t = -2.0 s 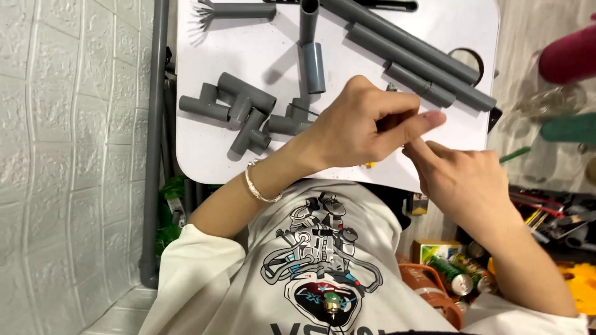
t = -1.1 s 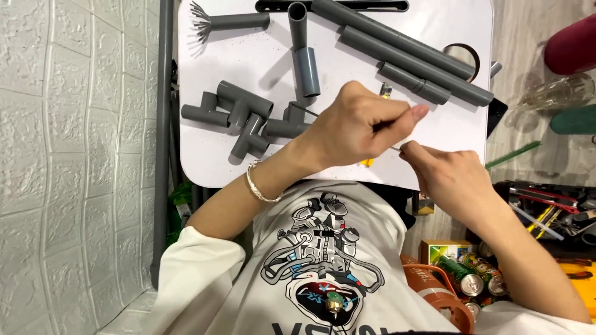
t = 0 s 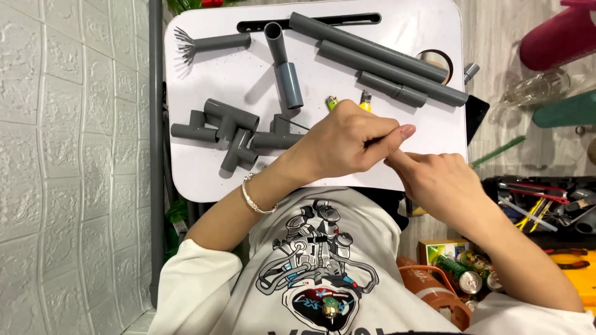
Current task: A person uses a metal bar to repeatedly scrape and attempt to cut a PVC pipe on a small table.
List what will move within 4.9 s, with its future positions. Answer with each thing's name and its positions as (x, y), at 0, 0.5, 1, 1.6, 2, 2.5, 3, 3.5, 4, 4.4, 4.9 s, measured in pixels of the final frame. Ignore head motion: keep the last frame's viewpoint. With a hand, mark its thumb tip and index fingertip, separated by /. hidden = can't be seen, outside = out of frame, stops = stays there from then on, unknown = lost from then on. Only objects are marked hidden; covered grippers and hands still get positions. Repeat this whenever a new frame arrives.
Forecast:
gray PVC pipe with slits: hidden (328, 147) (298, 156) (323, 157) (333, 157) (329, 149) (327, 146) (341, 164) (335, 164) (334, 164) (341, 153)
flat metal saw blade: (305, 128) (331, 154) (300, 181) (308, 185) (315, 185) (312, 176) (309, 173) (308, 178) (306, 179) (296, 177) (302, 165)
left hand: (406, 128)/(373, 152) (368, 191)/(357, 195) (303, 195)/(307, 213) (307, 198)/(292, 228) (311, 205)/(312, 214) (310, 194)/(295, 211) (308, 193)/(296, 208) (310, 192)/(298, 209) (311, 196)/(290, 210) (313, 195)/(289, 216) (324, 187)/(306, 211)
right hand: (398, 162)/(399, 169) (381, 175)/(383, 169) (348, 194)/(346, 177) (364, 191)/(356, 172) (364, 190)/(365, 165) (345, 190)/(339, 179) (348, 188)/(348, 191) (351, 197)/(350, 217) (344, 202)/(342, 219) (341, 196)/(342, 213) (343, 191)/(347, 212)

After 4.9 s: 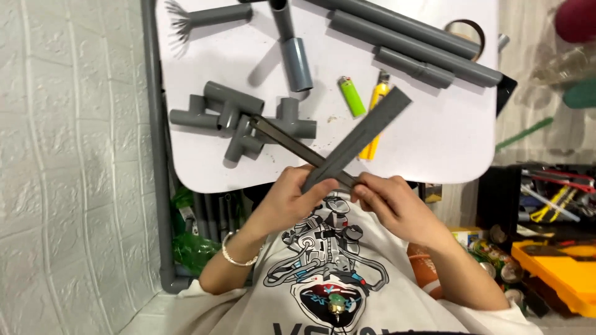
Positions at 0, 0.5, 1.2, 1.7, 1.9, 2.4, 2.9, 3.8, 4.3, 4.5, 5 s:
gray PVC pipe with slits: (354, 142) (338, 156) (344, 160) (328, 152) (335, 151) (319, 139) (306, 130) (330, 140) (313, 137) (331, 144) (328, 139)
flat metal saw blade: (311, 155) (308, 175) (304, 170) (311, 173) (304, 163) (316, 168) (320, 169) (300, 159) (304, 167) (295, 158) (296, 157)
left hand: (335, 181)/(315, 206) (319, 195)/(299, 218) (323, 199)/(306, 219) (306, 190)/(291, 214) (321, 186)/(306, 213) (304, 182)/(291, 205) (299, 174)/(287, 204) (319, 180)/(310, 204) (300, 181)/(294, 202) (311, 178)/(298, 204) (315, 178)/(303, 206)
right hand: (356, 185)/(360, 207) (353, 200)/(363, 223) (348, 196)/(358, 219) (354, 193)/(366, 217) (342, 186)/(351, 210) (355, 185)/(365, 207) (352, 183)/(362, 205) (340, 177)/(350, 196) (345, 186)/(354, 206) (337, 178)/(346, 200) (334, 177)/(347, 197)

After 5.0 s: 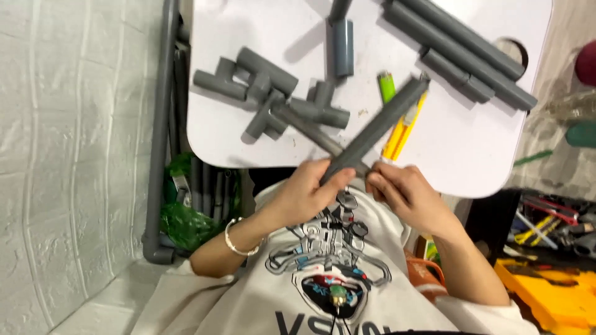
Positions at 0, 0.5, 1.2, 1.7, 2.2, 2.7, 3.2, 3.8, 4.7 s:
gray PVC pipe with slits: (373, 132) (335, 103) (385, 105) (441, 107) (433, 107) hidden hidden hidden hidden
flat metal saw blade: (330, 145) (353, 161) (434, 156) (423, 143) (423, 132) (388, 110) (383, 107) stops
left hand: (352, 171)/(332, 197) (318, 154)/(306, 183) (466, 143)/(468, 137) (518, 104)/(439, 117) (507, 110)/(446, 121) (506, 104)/(452, 120) (505, 100)/(438, 114) (489, 111)/(450, 131) (488, 104)/(439, 124)
right hand: (367, 172)/(375, 195) (389, 181)/(392, 201) (501, 195)/(483, 183) (483, 189)/(483, 187) (456, 164)/(486, 174) (443, 156)/(460, 161) (441, 152)/(466, 159) (430, 154)/(449, 157) (431, 152)/(446, 154)

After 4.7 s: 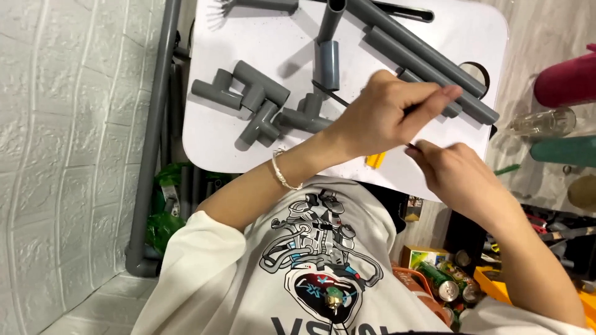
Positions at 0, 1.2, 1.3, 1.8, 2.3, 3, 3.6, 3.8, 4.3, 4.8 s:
flat metal saw blade: (365, 116) (350, 113) (348, 110) (372, 123) (374, 124) (349, 110) (341, 107) (350, 111) (375, 120) (346, 103)
left hand: (451, 100)/(414, 122) (458, 96)/(425, 124) (452, 91)/(413, 116) (431, 88)/(408, 112) (429, 79)/(403, 114) (440, 86)/(408, 118) (454, 100)/(415, 128) (445, 87)/(404, 114) (441, 90)/(410, 112) (428, 88)/(401, 116)
right hand: (410, 156)/(423, 159) (412, 155)/(400, 152) (411, 156)/(417, 161) (414, 158)/(437, 169) (417, 158)/(425, 171) (398, 143)/(407, 158) (415, 160)/(414, 167) (421, 160)/(414, 160) (415, 157)/(431, 168) (410, 150)/(387, 144)

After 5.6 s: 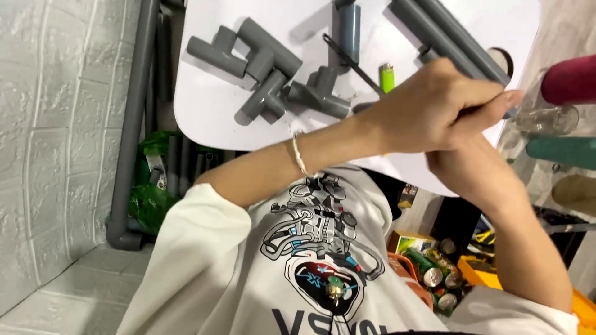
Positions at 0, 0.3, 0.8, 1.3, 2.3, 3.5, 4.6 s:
gray PVC pipe with slits: (365, 109) (361, 106) (354, 103) (437, 157) (456, 193) (512, 9) (502, 56)
flat metal saw blade: (378, 90) (373, 85) (375, 85) (427, 124) (433, 217) (537, 31) (562, 102)
left hand: (512, 103)/(467, 118) (496, 84)/(453, 108) (502, 92)/(455, 111) (438, 294)/(446, 279) (402, 193)/(410, 158) (458, 49)/(452, 19) (497, 67)/(502, 45)
right hand: (443, 145)/(430, 119) (442, 145)/(457, 158) (441, 139)/(428, 125) (429, 163)/(423, 184) (424, 173)/(404, 167) (306, 174)/(310, 168) (370, 131)/(383, 127)

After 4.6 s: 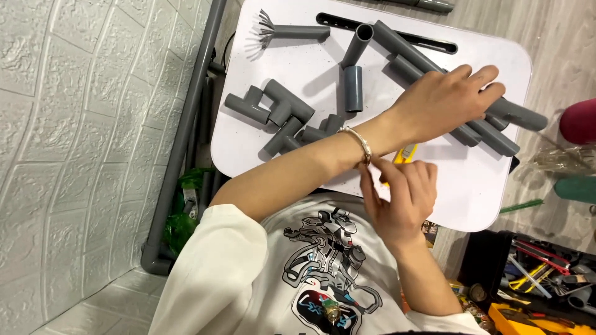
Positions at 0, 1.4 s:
gray PVC pipe with slits: (484, 102) (520, 73)
left hand: (483, 112)/(480, 94) (516, 90)/(502, 61)
right hand: (364, 164)/(375, 160) (340, 174)/(342, 170)

